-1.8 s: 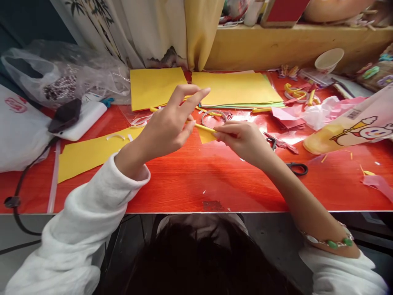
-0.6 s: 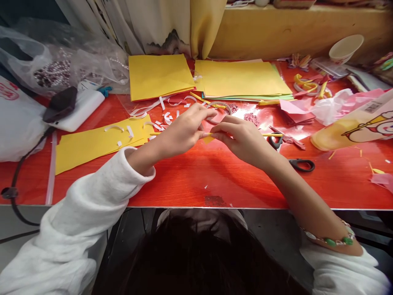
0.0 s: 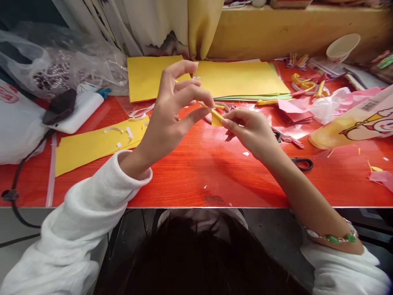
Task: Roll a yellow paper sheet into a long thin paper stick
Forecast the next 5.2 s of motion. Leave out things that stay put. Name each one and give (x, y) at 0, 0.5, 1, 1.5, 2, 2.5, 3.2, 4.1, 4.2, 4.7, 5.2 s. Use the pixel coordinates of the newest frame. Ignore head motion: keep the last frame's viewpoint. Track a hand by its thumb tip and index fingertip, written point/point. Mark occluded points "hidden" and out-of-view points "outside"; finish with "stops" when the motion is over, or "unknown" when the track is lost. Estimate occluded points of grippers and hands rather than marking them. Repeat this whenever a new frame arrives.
rolled yellow paper stick: (220, 118) (220, 116) (217, 120) (219, 122) (214, 126) (211, 129) stops
small white tape piece: hidden (214, 119) (208, 124) (207, 127) (204, 132) (206, 131) (207, 132) (208, 132) (208, 133) (209, 133) (210, 135)
left hand: (210, 110)/(214, 109) (208, 121)/(220, 117) (207, 124)/(209, 124) (206, 127)/(210, 128) (202, 127)/(211, 115) (203, 126)/(199, 123) (207, 127)/(200, 127) (209, 125)/(201, 129) (209, 126)/(202, 128) (211, 130)/(205, 129) (211, 132)/(206, 129)
right hand: (220, 121)/(221, 127) (218, 118)/(220, 126) (216, 121)/(218, 128) (218, 124)/(218, 130) (216, 127)/(216, 134) (211, 130)/(211, 137) (209, 130)/(210, 137) stops

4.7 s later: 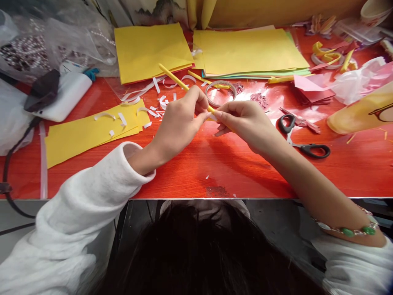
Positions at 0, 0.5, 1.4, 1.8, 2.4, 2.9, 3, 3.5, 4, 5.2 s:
left hand: (215, 112)/(208, 111) (214, 116)/(208, 111) (213, 115)/(210, 116) (215, 111)/(216, 113) (211, 114)/(205, 105) (210, 117)/(202, 107) (211, 117)/(201, 108) (211, 118)/(202, 109) (209, 119)/(202, 112) (212, 117)/(201, 111)

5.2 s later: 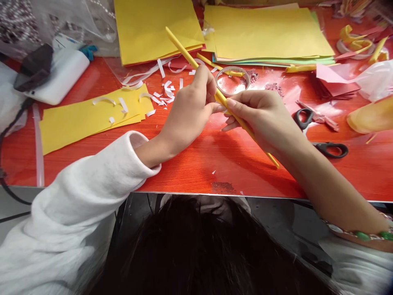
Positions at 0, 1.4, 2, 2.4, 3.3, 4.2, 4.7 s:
small white tape piece: hidden (225, 106) (225, 105) (225, 105) (217, 101) (214, 105) (221, 103)
left hand: (224, 107)/(213, 98) (220, 104)/(222, 107) (221, 104)/(226, 105) (221, 103)/(227, 103) (229, 81)/(221, 92) (229, 81)/(213, 100) (227, 95)/(220, 104)

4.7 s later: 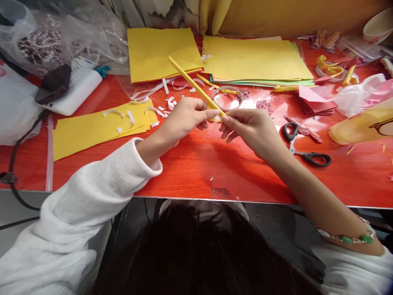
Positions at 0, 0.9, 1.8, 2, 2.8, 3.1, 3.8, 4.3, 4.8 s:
rolled yellow paper stick: (222, 114) (226, 110) (225, 111) (223, 113) (223, 113) (233, 107) (234, 109) (229, 111) (227, 111)
small white tape piece: (217, 118) (223, 116) hidden hidden hidden (222, 105) (227, 110) hidden hidden
left hand: (223, 111)/(216, 118) (221, 110)/(217, 113) (221, 116)/(221, 122) (221, 118)/(220, 123) (220, 117)/(221, 124) (220, 114)/(227, 113) (219, 119)/(225, 111) (221, 121)/(220, 117) (221, 120)/(219, 119)
right hand: (219, 117)/(219, 128) (225, 114)/(226, 121) (223, 113)/(224, 122) (221, 115)/(222, 123) (223, 116)/(222, 123) (231, 109)/(228, 117) (232, 111)/(230, 118) (230, 115)/(227, 121) (228, 115)/(225, 122)

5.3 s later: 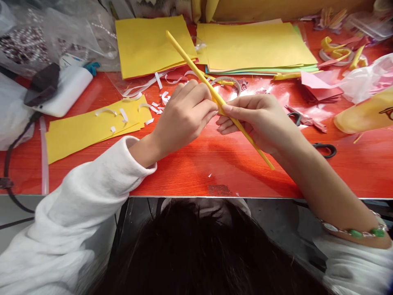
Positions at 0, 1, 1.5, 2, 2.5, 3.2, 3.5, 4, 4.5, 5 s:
rolled yellow paper stick: (222, 105) (221, 106) (221, 106) (221, 106) (220, 108) (223, 104) (225, 102) (225, 104) (218, 115) (216, 123)
small white tape piece: hidden hidden hidden hidden hidden (216, 108) (214, 104) (157, 76) (196, 111) hidden
left hand: (220, 112)/(215, 115) (223, 111)/(216, 116) (222, 111)/(215, 118) (221, 111)/(217, 117) (216, 115)/(213, 118) (216, 107)/(214, 113) (218, 101)/(211, 108) (178, 97)/(172, 101) (195, 106)/(211, 97) (201, 115)/(198, 116)
right hand: (222, 108)/(221, 116) (221, 111)/(220, 116) (220, 110)/(221, 117) (221, 111)/(221, 117) (219, 113)/(219, 120) (223, 109)/(218, 115) (224, 107)/(221, 112) (224, 106)/(224, 115) (218, 119)/(225, 131) (218, 126)/(222, 137)

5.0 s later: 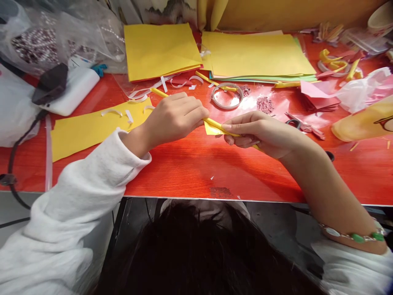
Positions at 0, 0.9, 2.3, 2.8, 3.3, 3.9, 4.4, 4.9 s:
rolled yellow paper stick: (220, 127) (222, 130) (220, 126) (218, 128) (215, 128) (217, 123) (216, 123) (233, 103)
left hand: (206, 119)/(202, 120) (211, 126)/(210, 129) (213, 123)/(209, 123) (211, 125)/(205, 128) (211, 127)/(205, 132) (214, 108)/(207, 129) (215, 126)/(208, 125) (202, 107)/(201, 103)
right hand: (222, 130)/(226, 141) (224, 131)/(223, 142) (225, 132)/(222, 141) (226, 130)/(216, 133) (225, 125)/(214, 131) (225, 121)/(215, 124) (220, 125)/(216, 123) (234, 107)/(232, 109)

